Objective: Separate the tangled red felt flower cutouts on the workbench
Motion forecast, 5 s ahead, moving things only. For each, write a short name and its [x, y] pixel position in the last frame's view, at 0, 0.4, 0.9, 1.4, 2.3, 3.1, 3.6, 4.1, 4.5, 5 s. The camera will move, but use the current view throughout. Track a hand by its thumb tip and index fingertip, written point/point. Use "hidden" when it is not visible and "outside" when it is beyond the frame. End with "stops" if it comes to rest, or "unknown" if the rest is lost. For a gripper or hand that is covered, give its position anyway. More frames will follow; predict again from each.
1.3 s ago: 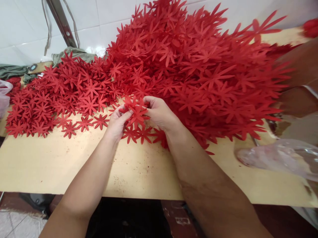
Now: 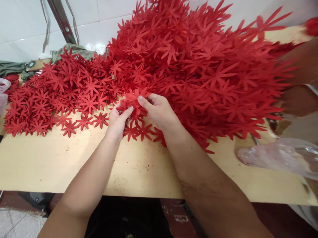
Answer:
stack of red felt flower cutouts: [135, 101] [159, 83] [135, 98] [153, 88] [136, 105] [125, 102] [127, 102] [140, 99] [131, 104] [146, 93]
left hand: [137, 107]/[129, 104] [133, 106]/[128, 104] [135, 106]/[129, 104] [134, 106]/[127, 102] [135, 102]/[130, 114] [119, 101]/[127, 100] [117, 102]/[128, 99] [127, 103]/[127, 104] [125, 100]/[128, 105] [128, 105]/[127, 108]
right hand: [133, 96]/[139, 104] [152, 85]/[156, 91] [130, 103]/[135, 106] [153, 87]/[157, 89] [127, 112]/[129, 107] [123, 114]/[126, 106] [129, 109]/[134, 109] [139, 96]/[147, 98] [125, 112]/[130, 109] [143, 92]/[147, 95]

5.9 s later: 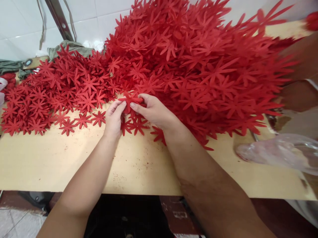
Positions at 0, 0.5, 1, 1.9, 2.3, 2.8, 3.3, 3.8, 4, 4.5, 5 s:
stack of red felt flower cutouts: [130, 100] [129, 100] [148, 89] [132, 102] [140, 96] [131, 103] [141, 93] [137, 98] [128, 99] [130, 96] [131, 99]
left hand: [127, 100]/[127, 100] [123, 101]/[124, 102] [120, 101]/[120, 102] [126, 101]/[126, 106] [131, 100]/[128, 107] [133, 101]/[130, 111] [128, 101]/[127, 103] [124, 100]/[124, 102] [126, 99]/[124, 101] [125, 99]/[126, 101] [130, 101]/[129, 103]
right hand: [126, 106]/[130, 103] [128, 104]/[130, 100] [145, 92]/[152, 90] [129, 106]/[132, 105] [136, 98]/[141, 98] [128, 107]/[132, 106] [137, 94]/[141, 98] [138, 95]/[142, 96] [126, 105]/[129, 103] [124, 98]/[131, 109] [126, 101]/[132, 109]

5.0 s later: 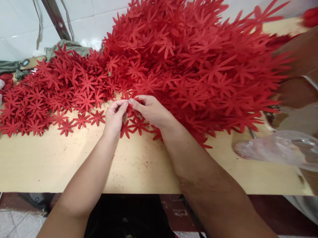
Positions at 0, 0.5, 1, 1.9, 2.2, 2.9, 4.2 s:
stack of red felt flower cutouts: [129, 98] [152, 82] [143, 92] [140, 94] [140, 95] [135, 94] [141, 93]
left hand: [129, 101]/[127, 103] [117, 99]/[118, 101] [123, 101]/[126, 100] [131, 101]/[129, 96] [135, 103]/[134, 97] [134, 103]/[129, 98] [131, 100]/[126, 109]
right hand: [124, 101]/[130, 108] [146, 84]/[151, 90] [137, 96]/[136, 87] [135, 94]/[139, 90] [134, 95]/[138, 93] [132, 97]/[138, 97] [136, 94]/[144, 99]

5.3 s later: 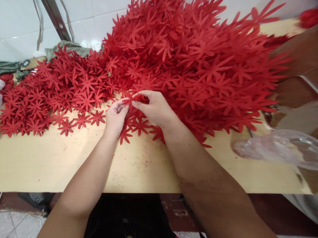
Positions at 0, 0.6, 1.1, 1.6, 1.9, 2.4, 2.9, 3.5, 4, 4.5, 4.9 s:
stack of red felt flower cutouts: [133, 99] [139, 93] [146, 89] [140, 96] [142, 92] [132, 100] [134, 99] [138, 98] [135, 99] [156, 85] [140, 94]
left hand: [132, 104]/[129, 101] [134, 103]/[132, 103] [127, 101]/[126, 105] [131, 103]/[130, 103] [127, 101]/[126, 104] [125, 101]/[123, 104] [129, 101]/[127, 103] [128, 103]/[129, 111] [135, 102]/[131, 103] [127, 103]/[124, 97] [132, 103]/[132, 99]
right hand: [131, 103]/[130, 102] [136, 96]/[138, 99] [144, 93]/[142, 90] [136, 100]/[134, 96] [140, 95]/[138, 94] [127, 107]/[132, 105] [133, 103]/[133, 105] [133, 104]/[137, 105] [131, 106]/[135, 106] [149, 87]/[154, 86] [134, 99]/[139, 97]

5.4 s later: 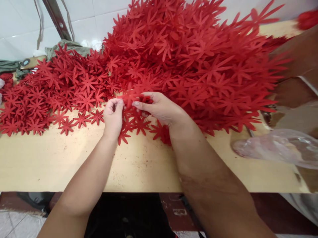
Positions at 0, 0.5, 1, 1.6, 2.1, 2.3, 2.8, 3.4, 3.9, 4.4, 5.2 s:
stack of red felt flower cutouts: [133, 98] [140, 95] [144, 91] [142, 91] [137, 94] [132, 99] [136, 96] [140, 95] [143, 92] [136, 98] [146, 92]
left hand: [121, 99]/[122, 103] [123, 101]/[121, 98] [130, 103]/[130, 98] [131, 102]/[129, 110] [130, 101]/[130, 98] [126, 99]/[127, 100] [123, 100]/[121, 98] [126, 100]/[123, 102] [128, 101]/[125, 93] [122, 97]/[123, 102] [121, 98]/[121, 100]
right hand: [130, 104]/[135, 103] [136, 97]/[141, 96] [138, 89]/[143, 96] [137, 90]/[145, 94] [130, 95]/[135, 99] [126, 104]/[131, 105] [131, 98]/[136, 99] [137, 99]/[143, 95] [137, 91]/[143, 96] [134, 101]/[137, 101] [139, 89]/[148, 98]

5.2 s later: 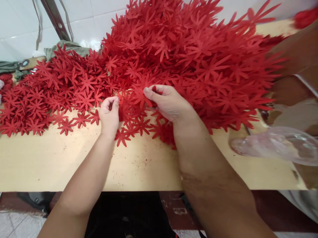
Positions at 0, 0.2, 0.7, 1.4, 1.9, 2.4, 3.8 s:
stack of red felt flower cutouts: [145, 92] [142, 93] [139, 95] [137, 95] [132, 99] [140, 92] [138, 95]
left hand: [120, 98]/[120, 100] [125, 102]/[122, 94] [133, 101]/[130, 102] [128, 102]/[123, 95] [130, 99]/[126, 95] [132, 101]/[128, 97] [132, 102]/[129, 104]
right hand: [138, 89]/[146, 97] [137, 93]/[143, 94] [131, 97]/[137, 100] [133, 95]/[140, 98] [125, 106]/[132, 103] [138, 91]/[144, 95] [134, 95]/[142, 101]

